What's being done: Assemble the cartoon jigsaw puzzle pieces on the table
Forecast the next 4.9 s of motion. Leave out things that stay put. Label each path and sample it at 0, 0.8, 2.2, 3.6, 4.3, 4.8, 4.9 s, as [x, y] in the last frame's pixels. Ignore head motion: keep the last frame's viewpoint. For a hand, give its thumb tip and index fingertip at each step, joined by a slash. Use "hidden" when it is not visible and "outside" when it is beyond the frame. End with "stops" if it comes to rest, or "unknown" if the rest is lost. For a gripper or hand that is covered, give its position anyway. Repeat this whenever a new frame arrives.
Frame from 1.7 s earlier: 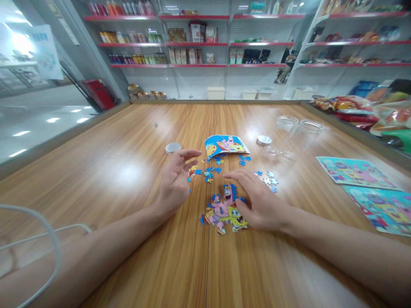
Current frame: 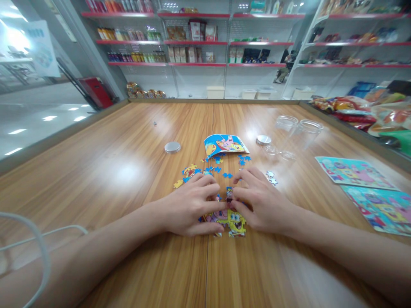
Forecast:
left hand: [224, 231]/[230, 209] [222, 233]/[224, 214] [220, 231]/[215, 234] [208, 208]/[197, 217] [176, 157]/[176, 173] [181, 158]/[179, 175] [182, 159]/[180, 175]
right hand: [236, 200]/[238, 204] [233, 210]/[236, 203] [238, 231]/[240, 233] [249, 226]/[260, 229] [247, 182]/[248, 188] [262, 159]/[261, 165] [267, 155]/[266, 161]

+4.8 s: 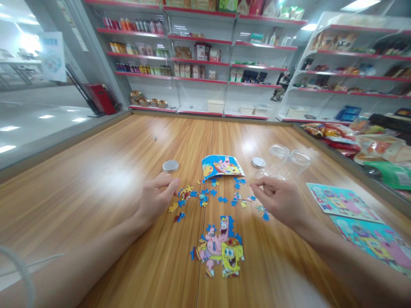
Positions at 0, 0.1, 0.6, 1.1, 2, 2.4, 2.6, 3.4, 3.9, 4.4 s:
blue and pink puzzle piece: [252, 198] [252, 198] [250, 199] [248, 200] [212, 227] [211, 228] [212, 228] [215, 225] stops
left hand: [177, 181]/[174, 198] [179, 182]/[175, 198] [179, 183]/[174, 198] [194, 212]/[194, 219] [199, 244]/[210, 247] [200, 242]/[209, 247] [201, 241]/[210, 246] [203, 238]/[217, 241] stops
right hand: [255, 187]/[254, 192] [260, 182]/[258, 187] [253, 199]/[251, 198] [252, 202]/[254, 202] [223, 221]/[217, 227] [222, 222]/[216, 229] [219, 224]/[217, 228] [235, 232]/[226, 238] [235, 234]/[223, 240] [235, 232]/[222, 235]

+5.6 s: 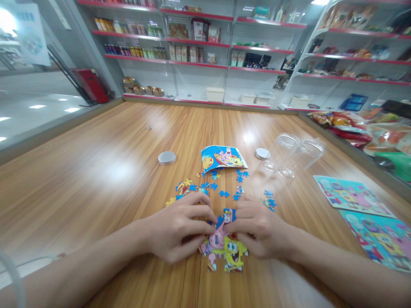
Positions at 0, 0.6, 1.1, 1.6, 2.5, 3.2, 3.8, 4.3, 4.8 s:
left hand: [201, 238]/[219, 239] [201, 237]/[218, 237] [197, 206]/[209, 207] [184, 184]/[191, 182] [199, 205]/[210, 198] [205, 245]/[224, 236] [205, 245]/[229, 240] stops
right hand: [238, 228]/[226, 236] [258, 195]/[250, 199] [250, 194]/[249, 199] [246, 196]/[240, 195] [241, 197]/[236, 191] [242, 197]/[237, 193] [242, 197]/[239, 194] [243, 197]/[242, 197] [245, 198]/[247, 193]

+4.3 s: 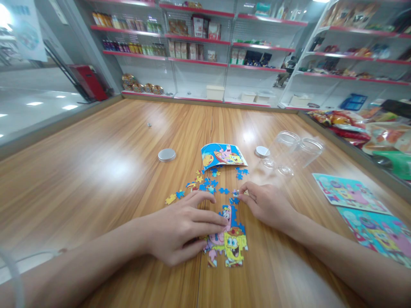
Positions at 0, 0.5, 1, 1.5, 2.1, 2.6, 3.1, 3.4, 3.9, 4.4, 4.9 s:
assembled SpongeBob and Patrick puzzle section: [224, 237] [224, 237] [224, 236] [220, 226] stops
yellow and white puzzle piece: [246, 193] [246, 193] [246, 193] [255, 194] [254, 188] [247, 200] [241, 241] [241, 240] [245, 239] [244, 243] [239, 243]
left hand: [205, 242]/[228, 235] [206, 241]/[229, 234] [209, 251]/[231, 232] [205, 240]/[225, 228] [203, 234]/[224, 228] stops
right hand: [243, 194]/[242, 194] [245, 196]/[246, 190] [246, 191]/[249, 189] [243, 192]/[251, 189] [260, 187]/[260, 187] [252, 200]/[253, 199] [243, 241]/[241, 244] [240, 241]/[239, 238] [244, 239]/[239, 236] [247, 245]/[243, 242] [240, 243]/[240, 239]

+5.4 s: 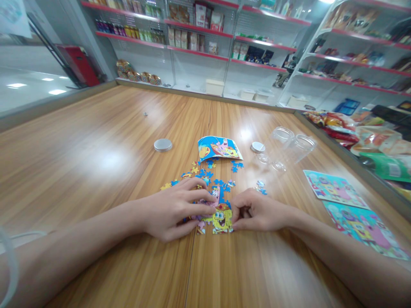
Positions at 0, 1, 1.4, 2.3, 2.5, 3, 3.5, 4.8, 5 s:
right hand: [234, 232]/[237, 228] [234, 235]/[241, 234] [235, 233]/[244, 235] [241, 232]/[250, 239] [243, 232]/[251, 237] [242, 229]/[252, 235] [240, 229]/[249, 234] [239, 220]/[254, 232] [238, 232]/[250, 239]

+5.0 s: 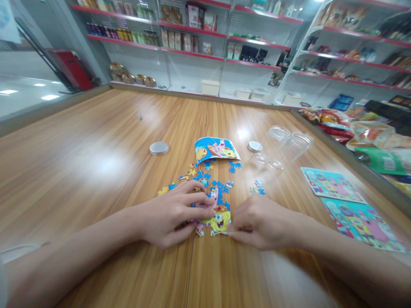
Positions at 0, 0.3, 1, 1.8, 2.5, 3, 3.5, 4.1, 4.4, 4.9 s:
left hand: [194, 224]/[216, 220] [194, 224]/[216, 221] [194, 227]/[218, 225] [193, 229]/[217, 230] [194, 229]/[220, 222] [193, 228]/[214, 228] [192, 228]/[206, 231] [195, 230]/[205, 234] [196, 231]/[211, 234] [213, 233]/[214, 213]
right hand: [237, 233]/[249, 240] [237, 230]/[249, 236] [238, 239]/[246, 241] [227, 212]/[237, 216] [230, 219]/[231, 223] [232, 221]/[235, 225] [233, 219]/[232, 222] [237, 226]/[234, 233] [235, 222]/[226, 228] [225, 250]/[230, 256]

